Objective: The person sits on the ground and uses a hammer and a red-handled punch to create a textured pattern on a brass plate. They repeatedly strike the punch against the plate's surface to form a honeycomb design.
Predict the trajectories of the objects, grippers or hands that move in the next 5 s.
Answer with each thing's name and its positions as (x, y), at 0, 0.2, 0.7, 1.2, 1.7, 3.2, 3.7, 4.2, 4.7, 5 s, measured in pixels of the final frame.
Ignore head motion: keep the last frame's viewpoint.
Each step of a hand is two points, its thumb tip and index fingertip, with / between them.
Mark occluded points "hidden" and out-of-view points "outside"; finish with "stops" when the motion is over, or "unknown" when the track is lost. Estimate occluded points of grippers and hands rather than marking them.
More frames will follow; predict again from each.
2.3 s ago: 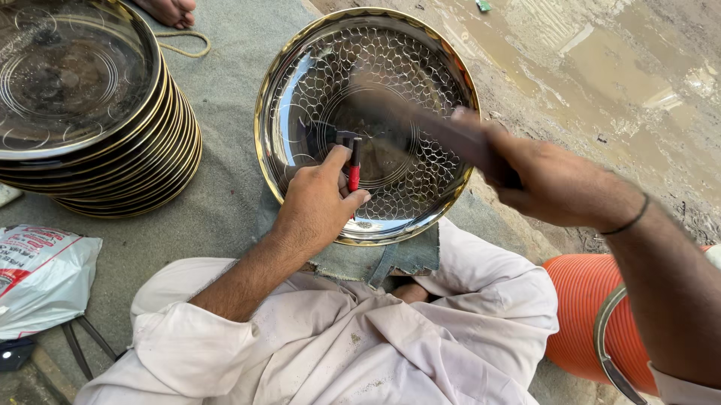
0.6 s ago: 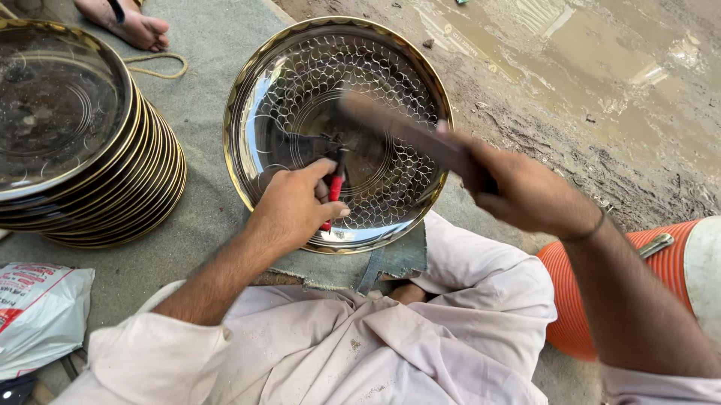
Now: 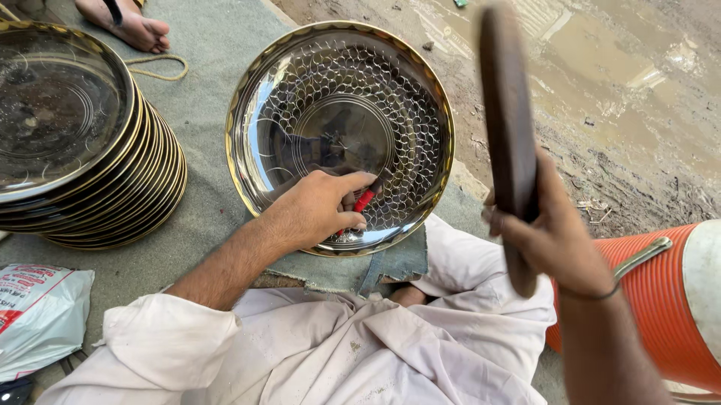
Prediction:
dark wooden mallet stick: (509, 152) (454, 221) (472, 217) (482, 193) (477, 235) (457, 118) (502, 213) (521, 271) (504, 210) (510, 188)
red-handled metal punch: (364, 200) (368, 206) (362, 180) (390, 200) (406, 219) (345, 183) (397, 198) (403, 206) (388, 190) (350, 176)
left hand: (364, 227)/(374, 179) (366, 235)/(379, 186) (365, 204)/(372, 171) (391, 220)/(402, 175) (397, 233)/(426, 207) (361, 195)/(341, 171) (396, 214)/(405, 179) (398, 223)/(421, 189) (389, 204)/(400, 163) (364, 187)/(342, 154)
right hand: (492, 219)/(513, 142) (466, 281)/(474, 212) (440, 258)/(480, 210) (450, 231)/(494, 181) (467, 288)/(504, 235) (481, 130)/(429, 98) (529, 266)/(511, 189) (502, 306)/(535, 254) (506, 268)/(514, 204) (525, 200)/(484, 155)

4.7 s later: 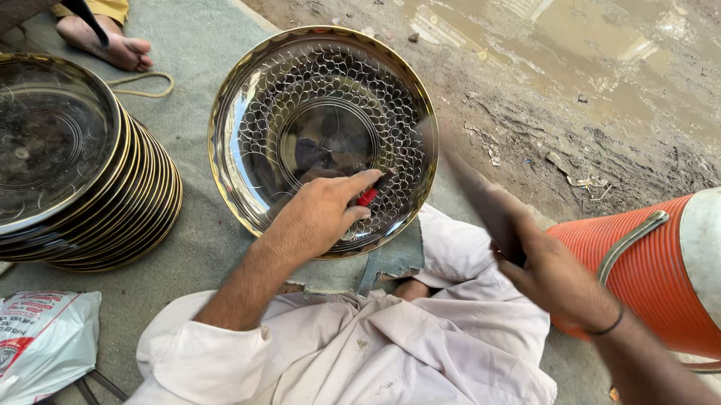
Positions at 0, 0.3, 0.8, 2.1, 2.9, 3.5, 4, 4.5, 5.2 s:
dark wooden mallet stick: (487, 205) (489, 182) (425, 96) (479, 222) (495, 206) (516, 238) (520, 244) (454, 151) (509, 113)
red-handled metal punch: (367, 197) (329, 186) (334, 185) (370, 197) (322, 181) (375, 196) (379, 200) (347, 182) (320, 182)
left hand: (369, 211)/(376, 169) (344, 196)/(318, 165) (348, 197)/(325, 165) (374, 210)/(387, 172) (338, 187)/(313, 162) (375, 211)/(387, 174) (371, 214)/(397, 184) (354, 194)/(346, 156) (334, 197)/(318, 154)
right hand: (495, 263)/(496, 198) (506, 194)/(461, 152) (470, 150)/(428, 67) (497, 263)/(495, 201) (481, 117)/(409, 90) (500, 259)/(508, 184) (489, 283)/(524, 238) (494, 202)/(476, 130) (458, 173)/(531, 113)

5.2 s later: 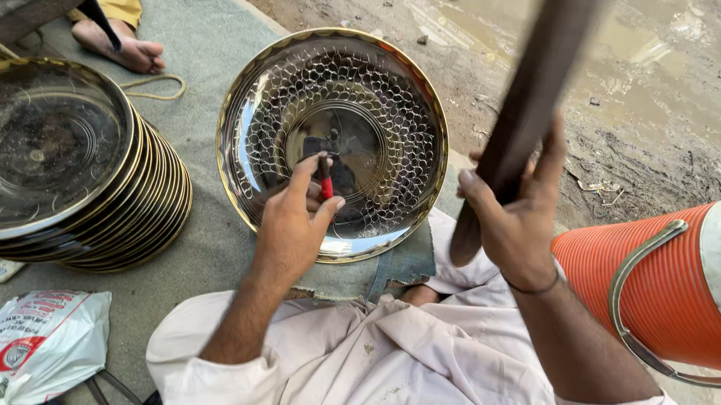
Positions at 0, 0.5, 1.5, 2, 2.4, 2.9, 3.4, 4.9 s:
dark wooden mallet stick: (520, 118) (426, 168) (458, 205) (420, 118) (482, 236) (474, 237) (413, 137) (433, 163)
red-handled metal punch: (327, 186) (341, 192) (330, 198) (330, 199) (365, 215) (331, 200) (316, 194) (325, 194)
left hand: (341, 201)/(325, 157) (352, 210)/(341, 162) (343, 213)/(325, 174) (343, 213)/(323, 175) (367, 233)/(382, 192) (341, 219)/(329, 179) (331, 210)/(312, 178) (336, 214)/(322, 176)
right hand: (466, 179)/(544, 119) (474, 208)/(457, 167) (493, 243)/(467, 169) (460, 176)/(424, 96) (505, 296)/(490, 218) (493, 287)/(493, 213) (464, 161)/(401, 112) (462, 199)/(411, 134)

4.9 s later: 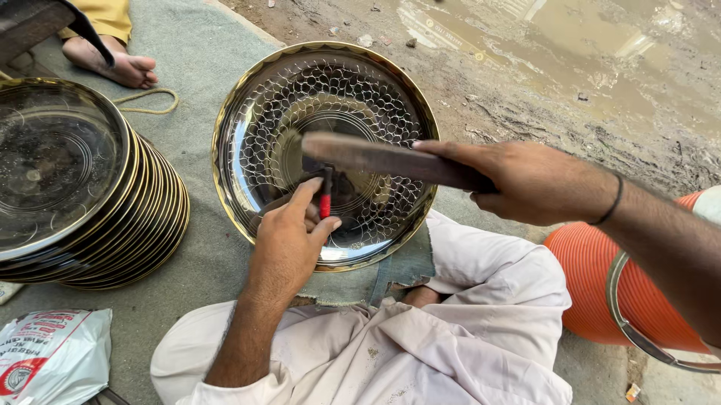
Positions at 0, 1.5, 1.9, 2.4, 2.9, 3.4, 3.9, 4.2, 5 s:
dark wooden mallet stick: (434, 169) (380, 97) (415, 117) (500, 257) (486, 165) (398, 112) (431, 139) (404, 119) (420, 124)
red-handled metal punch: (326, 202) (320, 205) (330, 202) (378, 226) (342, 203) (323, 207) (338, 201) (326, 206) (347, 201)
left hand: (337, 222)/(321, 184) (340, 215)/(316, 195) (347, 218)/(332, 189) (377, 245)/(388, 210) (356, 224)/(339, 183) (343, 217)/(316, 200) (355, 220)/(340, 192) (348, 219)/(328, 207) (366, 220)/(350, 195)
right hand: (464, 205)/(411, 140) (420, 145)/(354, 64) (464, 162)/(416, 94) (494, 305)/(509, 240) (485, 221)/(490, 143) (439, 132)/(372, 84) (489, 151)/(409, 123) (463, 143)/(397, 96) (466, 164)/(405, 103)

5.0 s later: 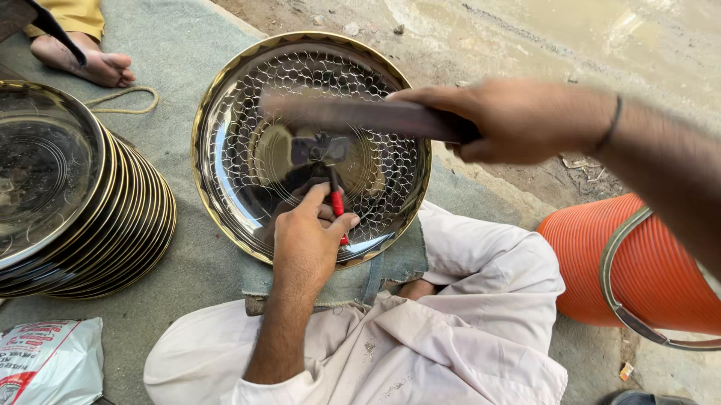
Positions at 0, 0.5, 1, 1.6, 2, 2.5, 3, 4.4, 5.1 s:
dark wooden mallet stick: (406, 118) (477, 228) (392, 119) (314, 79) (378, 100) (501, 231) (492, 211) (482, 170) (501, 294)
red-handled metal punch: (337, 201) (369, 215) (317, 208) (316, 213) (327, 203) (386, 216) (332, 213) (368, 203) (362, 188)
brass-rimmed plate with honeycomb pattern: (312, 150) (306, 155) (308, 151) (314, 148) (311, 150) (316, 157) (314, 165) (323, 163) (317, 158)
left hand: (357, 219)/(340, 195) (379, 230)/(380, 194) (334, 219)/(317, 202) (339, 214)/(313, 215) (347, 212)/(331, 203) (389, 234)/(396, 198) (351, 224)/(324, 190) (380, 222)/(364, 181) (373, 201)/(372, 166)
right hand: (455, 157)/(388, 97) (499, 280)/(488, 211) (446, 151)/(377, 89) (380, 112)/(293, 75) (452, 120)/(365, 100) (525, 288)/(518, 218) (503, 269)/(510, 199) (527, 205)/(468, 143) (482, 333)/(519, 280)

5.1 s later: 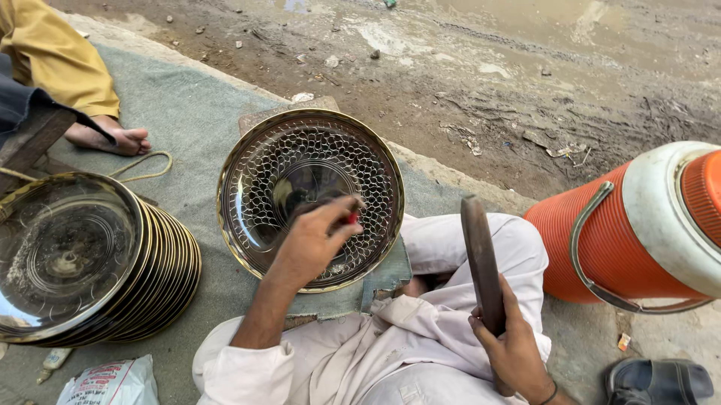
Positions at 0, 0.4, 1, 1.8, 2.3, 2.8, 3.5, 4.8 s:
dark wooden mallet stick: (486, 287) (468, 285) (389, 188) (448, 290) (419, 211) (381, 183) (341, 159) (471, 272)
red-handled metal punch: (350, 218) (351, 232) (319, 232) (358, 255) (337, 235) (309, 253) (316, 241) (363, 240)
brass-rimmed plate with honeycomb pattern: (311, 200) (312, 200) (314, 195) (298, 208) (313, 205) (319, 201) (317, 198) (320, 203)
left hand: (360, 227)/(357, 198) (355, 244)/(358, 206) (332, 240)/(312, 215) (348, 264)/(362, 242) (344, 247)/(335, 215) (325, 253)/(299, 245) (333, 243)/(311, 230) (359, 252)/(379, 229)
right hand: (473, 322)/(500, 273) (460, 324)/(476, 270) (433, 212)/(385, 164) (448, 327)/(469, 274) (455, 249)/(431, 197) (383, 187)/(334, 188) (367, 178)/(306, 130) (467, 319)/(486, 267)

